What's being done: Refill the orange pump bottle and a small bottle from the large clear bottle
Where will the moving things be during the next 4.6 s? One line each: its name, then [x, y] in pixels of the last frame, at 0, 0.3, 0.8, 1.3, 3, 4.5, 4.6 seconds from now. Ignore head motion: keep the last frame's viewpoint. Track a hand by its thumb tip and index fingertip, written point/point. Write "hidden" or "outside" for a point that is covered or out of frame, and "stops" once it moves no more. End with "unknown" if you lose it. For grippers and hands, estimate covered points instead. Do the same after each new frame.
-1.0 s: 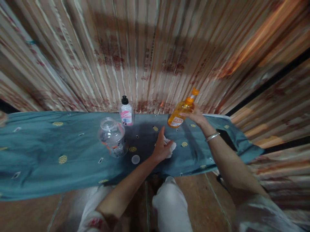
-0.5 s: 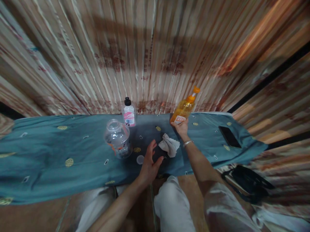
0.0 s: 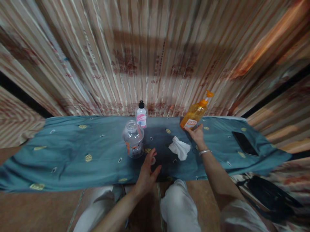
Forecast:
small clear bottle with pink label: [141, 117] [141, 117] [142, 116] [158, 125] hidden [163, 151] [163, 151]
black bottle cap: [141, 104] [141, 104] [141, 105] [166, 108] [167, 129] stops
right hand: [185, 128]/[197, 123] [179, 130]/[177, 129] [136, 121]/[145, 109] [156, 123]/[164, 124] [164, 132]/[164, 131] [165, 130]/[165, 128] [163, 131]/[166, 129]

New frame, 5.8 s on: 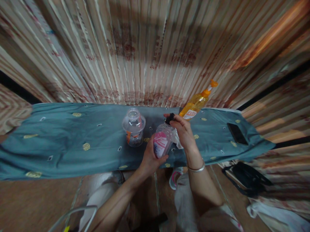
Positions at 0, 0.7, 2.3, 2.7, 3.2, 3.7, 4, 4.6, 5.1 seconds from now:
white tissue: [177, 140] [177, 140] [177, 140] [178, 138] [178, 131] [177, 138] [181, 133] [180, 132] [176, 141]
small clear bottle with pink label: [163, 140] [163, 139] [164, 148] [160, 142] [161, 143] [161, 142] [161, 138] [160, 137] [159, 136]
black bottle cap: [170, 119] [171, 117] hidden hidden [157, 134] stops
left hand: [167, 155]/[155, 134] [167, 155]/[155, 134] [164, 166]/[156, 140] [162, 159]/[152, 136] [162, 160]/[151, 137] [164, 159]/[152, 136] [165, 155]/[152, 132] stops
right hand: [167, 120]/[166, 117] [163, 122]/[168, 119] [160, 133]/[159, 130] [179, 133]/[178, 132] [174, 139]/[173, 138] [166, 136]/[165, 134] [167, 154]/[159, 136] [170, 139]/[168, 138] [172, 137]/[168, 129]

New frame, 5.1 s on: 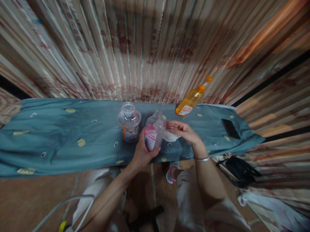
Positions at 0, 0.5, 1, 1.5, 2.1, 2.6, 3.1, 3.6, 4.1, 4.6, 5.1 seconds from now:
small clear bottle with pink label: [155, 131] [158, 130] [184, 118] stops
large clear bottle with silver and orange label: [129, 122] [129, 122] [129, 122] [129, 122] [129, 122] [129, 122] [127, 122] [131, 120] [136, 120] [142, 119] [142, 119]
left hand: [159, 148]/[147, 126] [162, 146]/[149, 125] [164, 143]/[169, 142] [161, 140]/[164, 142] [163, 147]/[169, 142] [134, 140]/[134, 137] [139, 138]/[124, 126] [138, 136]/[128, 127] unknown
right hand: [167, 132]/[164, 125] [155, 135]/[157, 125] [177, 121]/[182, 116] [174, 123]/[180, 115] [172, 125]/[178, 116] [177, 125]/[182, 117] [175, 127]/[181, 120] [174, 127]/[180, 120] [173, 126]/[179, 119] [174, 124]/[179, 121] [175, 123]/[181, 120]

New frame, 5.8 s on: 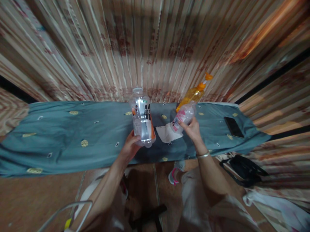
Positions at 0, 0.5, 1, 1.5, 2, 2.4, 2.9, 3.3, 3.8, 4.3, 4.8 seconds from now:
small clear bottle with pink label: [184, 117] [184, 118] [183, 119] [182, 119] [178, 121] [177, 121] stops
large clear bottle with silver and orange label: [143, 119] [148, 116] [151, 121] [151, 121] [148, 122] [147, 122] [142, 120] [139, 118] [138, 117] [140, 115] [139, 115]
left hand: [141, 136]/[143, 129] [137, 129]/[141, 126] [134, 128]/[141, 125] [131, 125]/[138, 124] [128, 125]/[134, 123] [126, 124]/[130, 123] [124, 121]/[125, 119] [118, 119]/[120, 115] [116, 115]/[119, 112] [120, 120]/[118, 109] [119, 119]/[120, 111]
right hand: [178, 121]/[184, 118] [180, 121]/[185, 120] [176, 125]/[181, 122] [174, 127]/[182, 122] [173, 127]/[179, 119] stops

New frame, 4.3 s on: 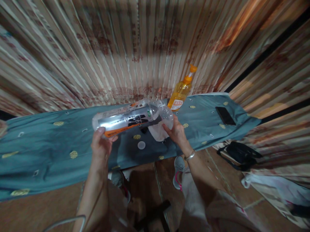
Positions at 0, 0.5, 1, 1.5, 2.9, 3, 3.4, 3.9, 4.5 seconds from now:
left hand: [104, 127]/[102, 115] [102, 127]/[104, 117] [102, 126]/[103, 116] [103, 125]/[98, 110] [103, 127]/[100, 113] [103, 127]/[99, 112] [103, 127]/[97, 110] [104, 127]/[96, 109] [106, 128]/[99, 110]

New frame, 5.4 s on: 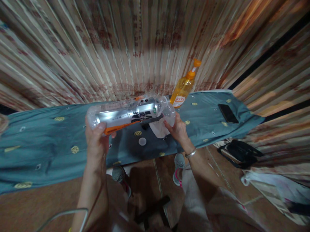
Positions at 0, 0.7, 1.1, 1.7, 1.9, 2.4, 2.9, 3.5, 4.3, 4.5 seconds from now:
left hand: [107, 122]/[100, 105] [108, 122]/[100, 106] [108, 122]/[99, 104] [107, 123]/[98, 104] [108, 123]/[99, 105] [108, 123]/[100, 107] [107, 123]/[101, 110] stops

